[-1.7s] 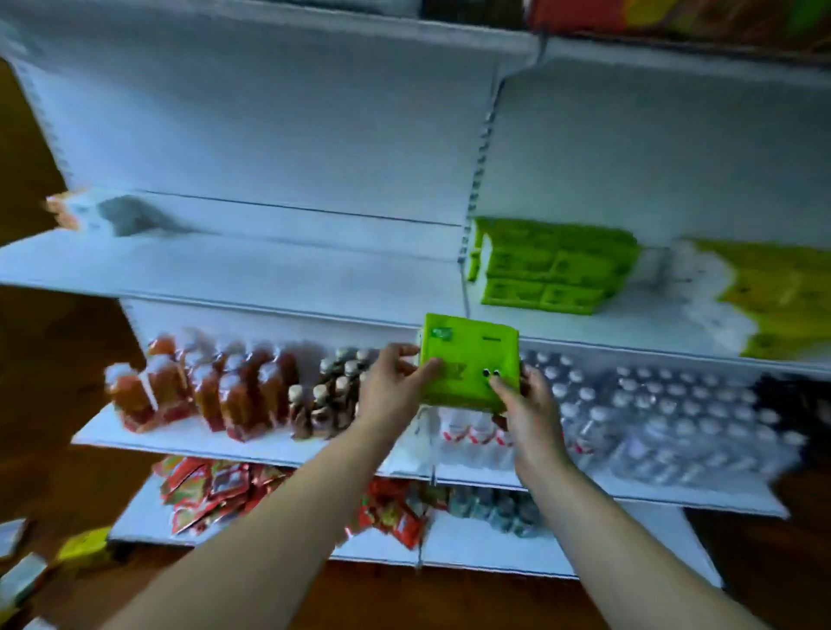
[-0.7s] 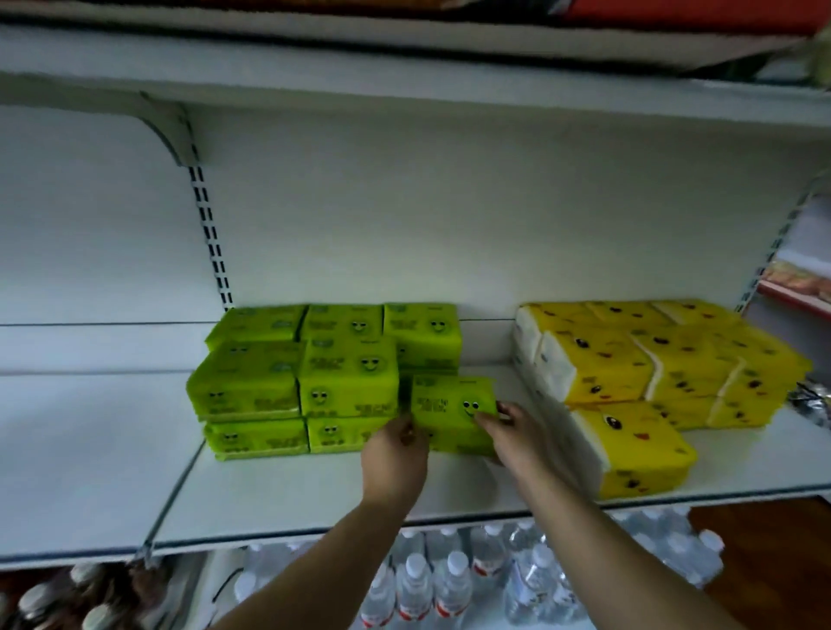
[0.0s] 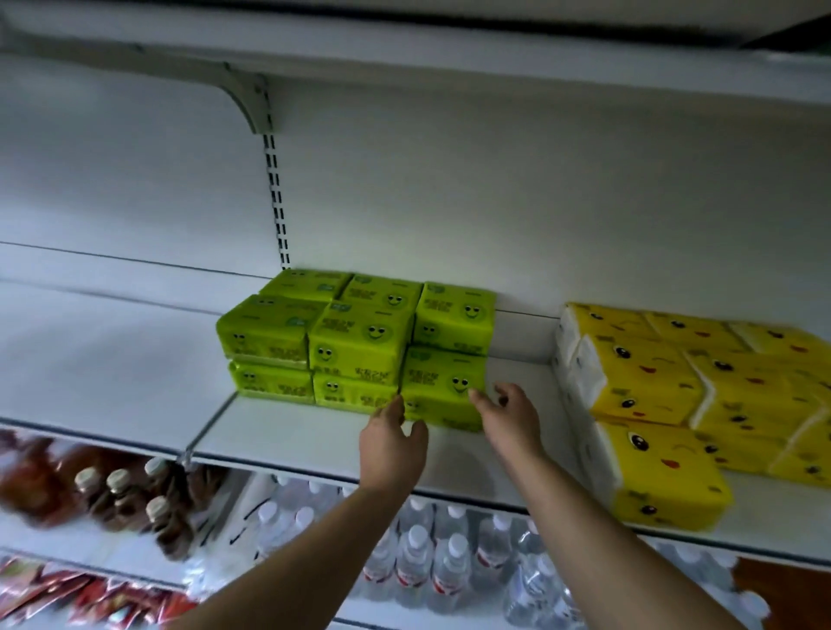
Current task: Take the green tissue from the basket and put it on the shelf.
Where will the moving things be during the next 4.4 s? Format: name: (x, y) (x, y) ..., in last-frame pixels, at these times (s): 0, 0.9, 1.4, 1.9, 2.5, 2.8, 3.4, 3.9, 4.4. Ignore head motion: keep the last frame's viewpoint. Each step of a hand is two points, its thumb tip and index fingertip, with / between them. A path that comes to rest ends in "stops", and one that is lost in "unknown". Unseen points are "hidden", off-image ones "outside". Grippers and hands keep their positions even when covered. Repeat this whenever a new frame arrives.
green tissue pack: hidden outside outside outside outside outside outside (280, 591) (444, 379)
right hand: (471, 389)/(490, 387) outside outside outside outside outside outside (357, 603)/(388, 569) (485, 383)/(491, 376)

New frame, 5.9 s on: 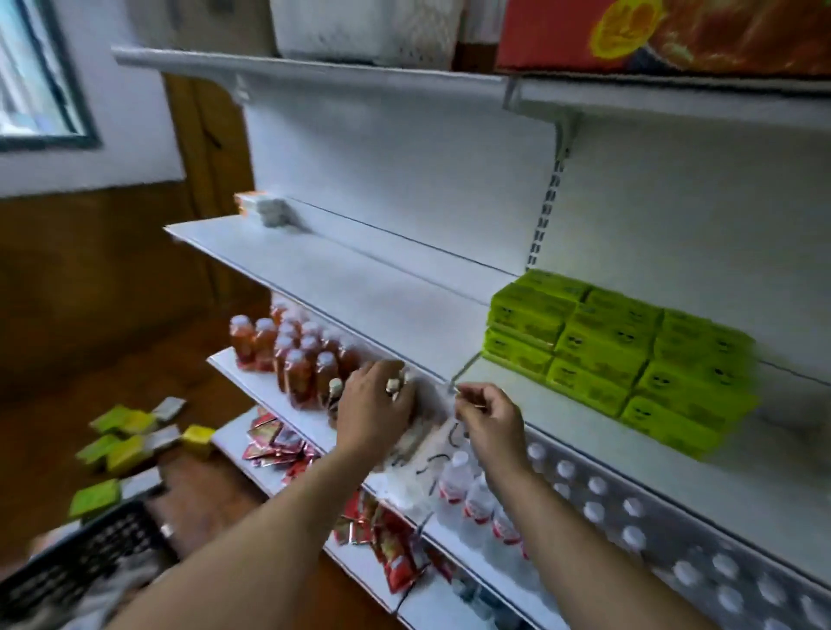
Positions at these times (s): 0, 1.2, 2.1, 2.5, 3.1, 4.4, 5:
green tissue pack: outside outside outside outside (0, 582) (787, 611) (822, 504)
left hand: (408, 383)/(400, 366) outside outside outside outside (705, 551)/(696, 521) (768, 501)/(741, 491)
right hand: (456, 401)/(453, 393) outside outside outside (34, 576)/(32, 578) outside (828, 519)/outside

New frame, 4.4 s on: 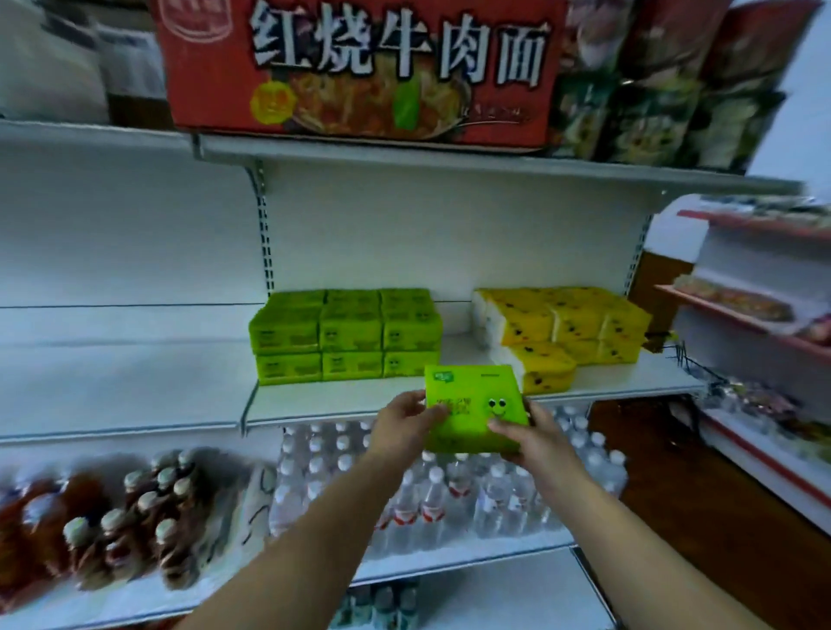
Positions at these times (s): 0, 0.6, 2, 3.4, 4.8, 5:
green tissue pack: (475, 407) (479, 365) (460, 329) stops
left hand: (444, 411)/(436, 401) (465, 375)/(454, 378) (460, 356)/(450, 345) (198, 493)/(200, 470) outside outside
right hand: (484, 425)/(494, 401) (487, 367)/(509, 362) (478, 354)/(476, 344) (255, 462)/(248, 446) outside outside

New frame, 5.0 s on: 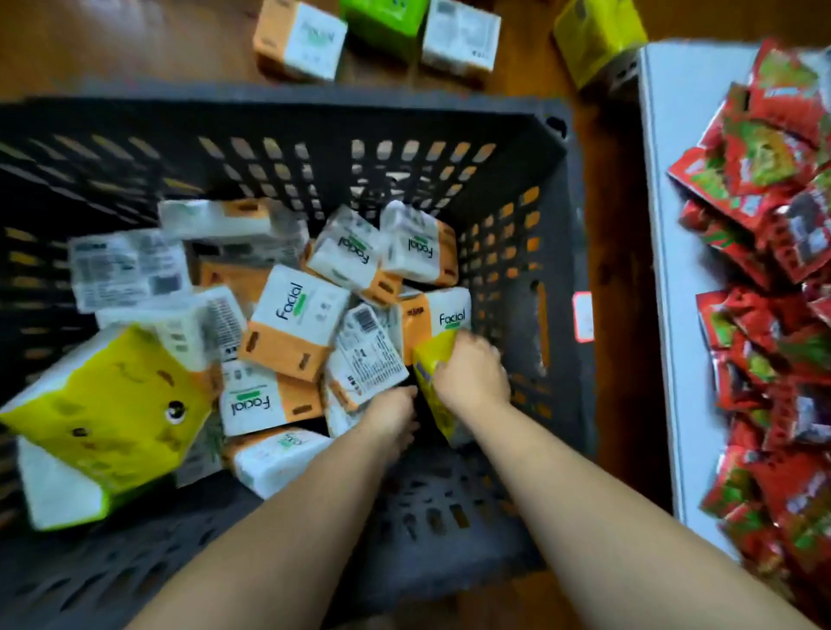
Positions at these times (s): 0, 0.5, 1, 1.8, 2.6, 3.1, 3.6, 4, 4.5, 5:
yellow tissue pack: (443, 383) (465, 427) hidden hidden hidden hidden hidden hidden hidden hidden
left hand: (417, 391)/(423, 399) (430, 413)/(419, 404) unknown
right hand: (442, 360)/(459, 340) (476, 413)/(504, 352) unknown

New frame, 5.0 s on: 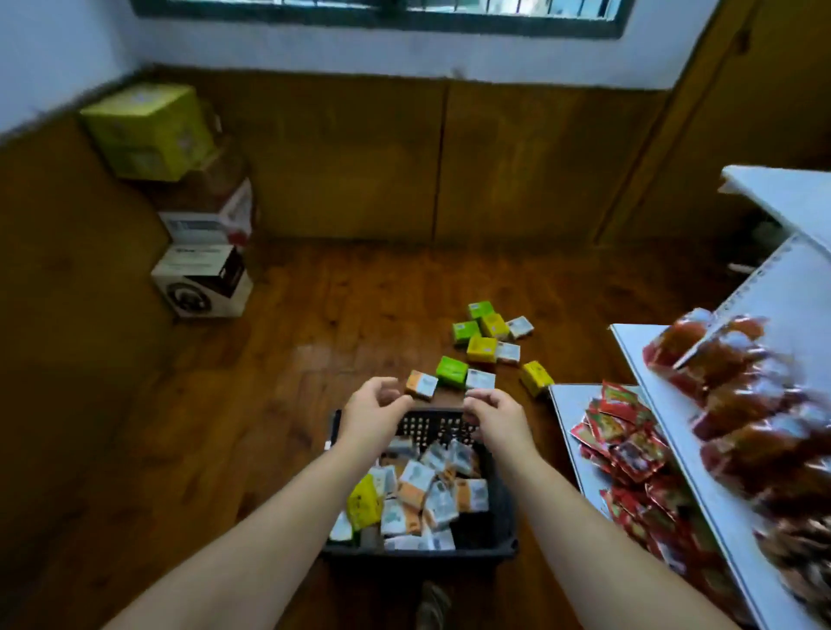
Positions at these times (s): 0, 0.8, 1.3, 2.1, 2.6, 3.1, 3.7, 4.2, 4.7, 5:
yellow tissue pack: (365, 501) (364, 508) (390, 476) (779, 497) hidden hidden hidden hidden hidden hidden
left hand: (411, 395)/(400, 382) (364, 472)/(352, 472) (383, 451)/(373, 451) (780, 549)/(748, 485) unknown
right hand: (462, 404)/(461, 398) (382, 510)/(381, 510) (405, 479)/(406, 475) (773, 560)/(797, 550) unknown

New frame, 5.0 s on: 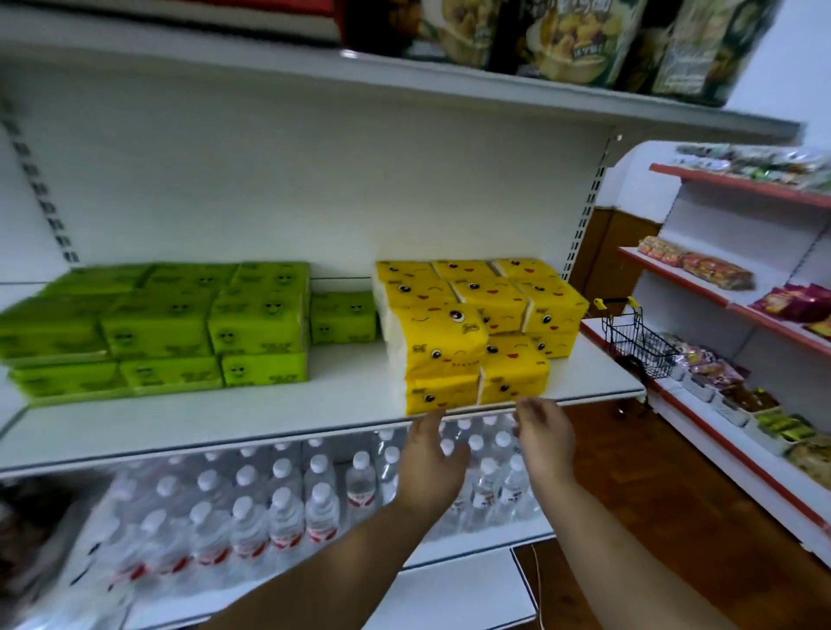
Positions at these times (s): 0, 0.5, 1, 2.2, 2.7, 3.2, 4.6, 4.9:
green tissue pack: hidden hidden hidden hidden hidden hidden (22, 576) (236, 395)
left hand: (462, 436)/(441, 400) outside unknown
right hand: (516, 399)/(510, 405) outside unknown

